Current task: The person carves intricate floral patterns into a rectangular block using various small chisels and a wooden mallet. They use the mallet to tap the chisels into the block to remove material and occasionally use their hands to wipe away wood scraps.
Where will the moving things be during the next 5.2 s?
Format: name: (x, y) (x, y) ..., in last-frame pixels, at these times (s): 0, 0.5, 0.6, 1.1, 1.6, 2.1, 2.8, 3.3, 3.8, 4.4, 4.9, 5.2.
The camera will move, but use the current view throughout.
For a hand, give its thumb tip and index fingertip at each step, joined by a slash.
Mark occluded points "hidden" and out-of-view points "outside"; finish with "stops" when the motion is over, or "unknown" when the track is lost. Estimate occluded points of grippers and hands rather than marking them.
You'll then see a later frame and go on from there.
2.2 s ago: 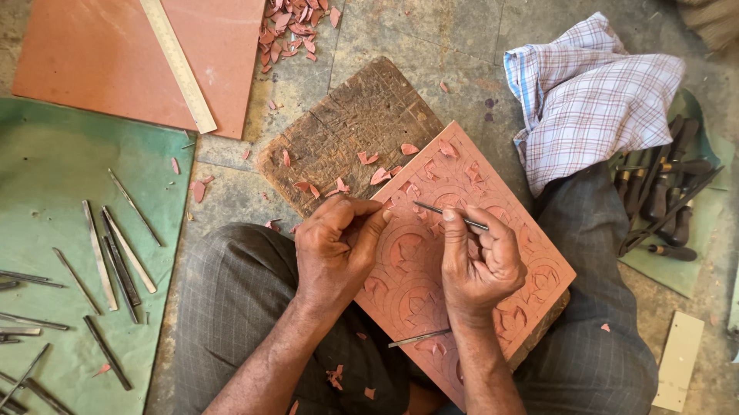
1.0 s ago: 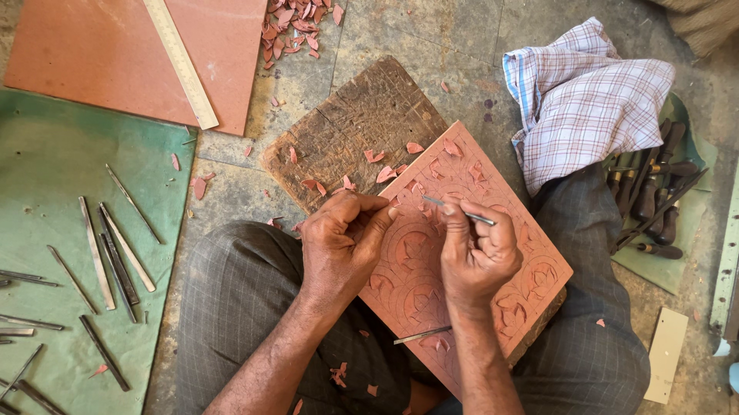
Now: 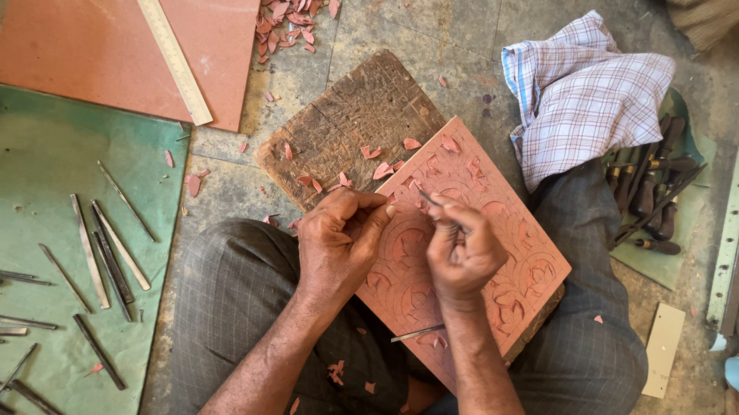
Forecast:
thin dark steel chisel: (436, 205) (493, 213) (504, 208) (458, 203) (455, 208) (493, 206) (455, 218) (454, 208) (461, 209) (450, 213) (472, 200) (474, 225)
left hand: (391, 208)/(386, 203) (432, 242)/(425, 170) (435, 252)/(429, 197) (437, 258)/(436, 246) (435, 252)/(430, 236) (443, 256)/(435, 198) (419, 244)/(413, 231) (418, 243)/(413, 235) (417, 238)/(411, 232) (416, 240)/(410, 229) (407, 201)/(403, 158) (406, 239)/(438, 187)
right hand: (445, 204)/(446, 205) (488, 206)/(501, 206) (507, 202)/(518, 202) (453, 199)/(461, 198) (452, 204)/(459, 205) (497, 200)/(506, 202) (452, 211)/(460, 210) (452, 208)/(458, 204) (458, 208)/(466, 202) (445, 208)/(450, 203) (471, 202)/(478, 199) (455, 226)/(478, 204)

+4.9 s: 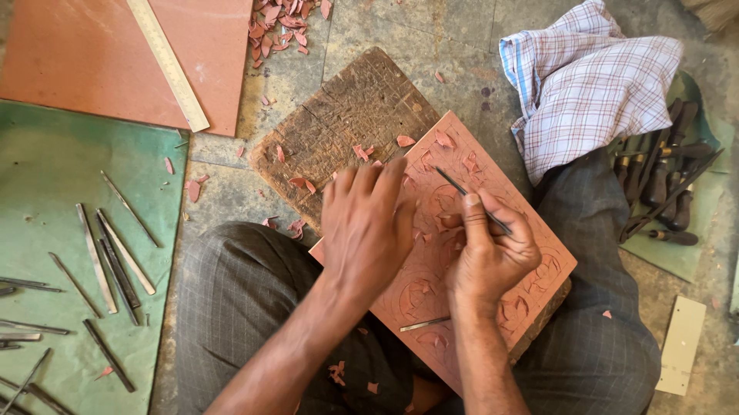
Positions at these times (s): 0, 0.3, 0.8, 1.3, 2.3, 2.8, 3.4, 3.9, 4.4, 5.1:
thin dark steel chisel: (473, 201) (476, 226) (393, 160) (404, 155) (415, 166) (356, 117) hidden hidden hidden (410, 206)
slim steel chisel with shiny tip: (431, 323) (431, 323) (431, 323) (431, 323) (431, 323) (431, 323) (428, 335) (426, 346) (472, 340) (440, 349)
left hand: (405, 205)/(397, 162) (404, 242)/(434, 189) (398, 170)/(395, 173) (415, 146)/(402, 142) (412, 145)/(411, 141) (356, 103)/(353, 104) (456, 275)/(450, 243) (415, 375)/(386, 386) outside/(410, 404) (405, 209)/(392, 201)
right hand: (472, 202)/(480, 199) (456, 228)/(479, 204) (482, 253)/(518, 217) (472, 252)/(492, 235) (473, 249)/(485, 240) (480, 250)/(490, 240) (471, 348)/(458, 333) (471, 363)/(458, 345) (486, 359)/(487, 344) (442, 361)/(447, 349)

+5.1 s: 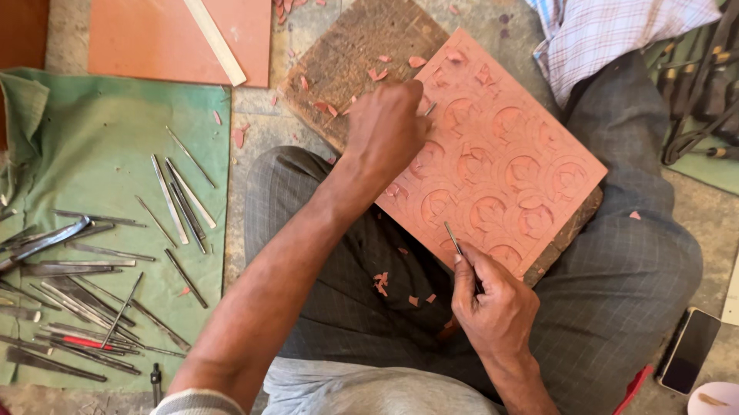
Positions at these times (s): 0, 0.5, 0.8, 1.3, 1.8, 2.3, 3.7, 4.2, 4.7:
thin dark steel chisel: (425, 115) (407, 129) stops
slim steel chisel with shiny tip: (461, 251) (437, 232) (437, 236) (434, 231) (449, 226) (434, 233) (440, 236) (436, 223) (439, 220)
left hand: (421, 120)/(408, 112) (428, 233)/(335, 169) (427, 231)/(336, 172) (423, 227)/(337, 170) (424, 211)/(335, 154) (430, 229)/(333, 161) (398, 206)/(338, 158) (429, 228)/(326, 174) (430, 231)/(330, 173)
right hand: (459, 253)/(464, 243) (439, 245)/(441, 232) (440, 249)/(443, 237) (433, 241)/(434, 227) (451, 246)/(454, 227) (439, 251)/(440, 236) (448, 245)/(449, 234) (447, 230)/(441, 222) (452, 230)/(445, 219)

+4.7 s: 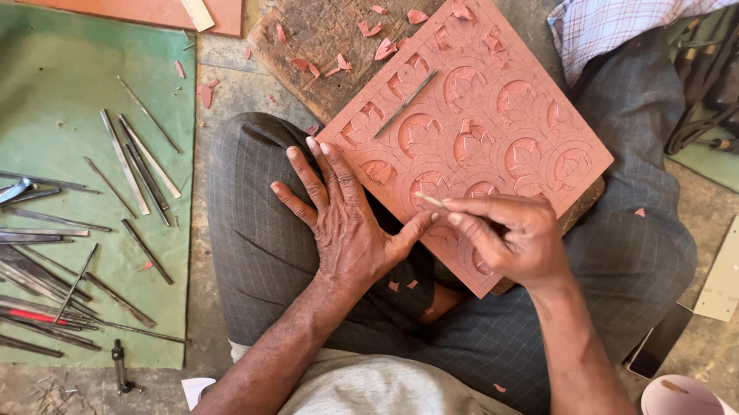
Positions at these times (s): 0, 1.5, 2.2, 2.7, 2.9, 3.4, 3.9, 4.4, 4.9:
slim steel chisel with shiny tip: (442, 205) (457, 191) (434, 160) (418, 138) (420, 140) (418, 142) (427, 154) (443, 137) (418, 144)
left hand: (431, 216)/(324, 149) (421, 196)/(317, 146) (414, 265)/(422, 253) (428, 150)/(412, 131) (429, 151)/(414, 135) (430, 151)/(416, 145) (439, 156)/(427, 153) (446, 154)/(433, 138) (423, 161)/(412, 151)
right hand: (456, 216)/(450, 205) (469, 200)/(466, 188) (495, 246)/(491, 230) (493, 196)/(497, 195) (490, 195)/(495, 198) (490, 194)/(495, 199) (493, 190)/(497, 198) (492, 193)/(494, 204) (488, 193)/(493, 205)

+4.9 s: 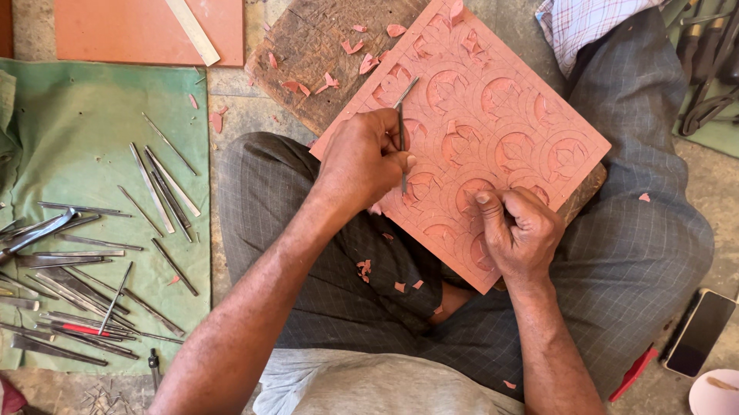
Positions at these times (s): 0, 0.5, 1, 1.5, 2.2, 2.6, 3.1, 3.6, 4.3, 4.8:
slim steel chisel with shiny tip: (402, 148) (385, 164) (378, 161) (391, 158) (387, 158) (390, 168) (427, 152) (441, 160) (434, 155) (444, 158)
left hand: (409, 163)/(395, 154) (398, 167)/(384, 170) (392, 165)/(375, 161) (403, 162)/(393, 156) (396, 160)/(384, 159) (403, 169)/(391, 170) (434, 164)/(418, 150) (441, 179)/(430, 167) (435, 171)/(427, 157) (441, 171)/(440, 157)

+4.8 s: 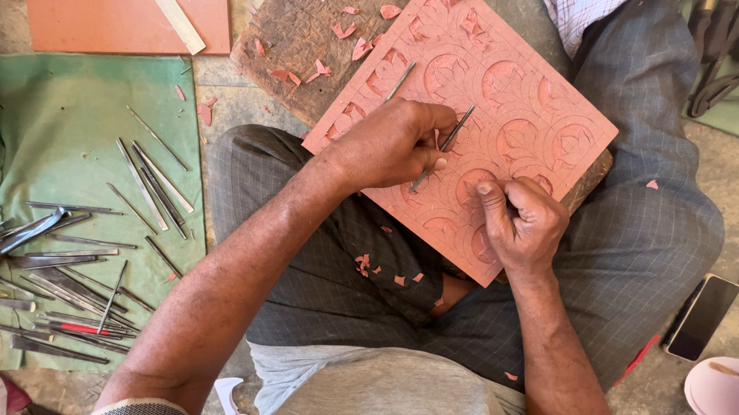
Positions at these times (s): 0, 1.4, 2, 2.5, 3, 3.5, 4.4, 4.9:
slim steel chisel with shiny tip: (443, 148) (445, 145) (354, 193) (371, 208) (374, 203) (371, 199) (433, 224) (403, 207)
left hand: (440, 161)/(439, 146) (445, 161)/(443, 142) (365, 182)/(356, 188) (384, 200)/(379, 205) (388, 186)/(382, 197) (388, 187)/(382, 196) (457, 229)/(423, 173) (422, 203)/(413, 196)
right hand: (478, 181)/(489, 193) (479, 179)/(489, 192) (479, 178)/(491, 187) (479, 185)/(487, 194) (480, 185)/(490, 197) (480, 187)/(490, 199) (701, 290)/(733, 287) (607, 335)/(646, 334)

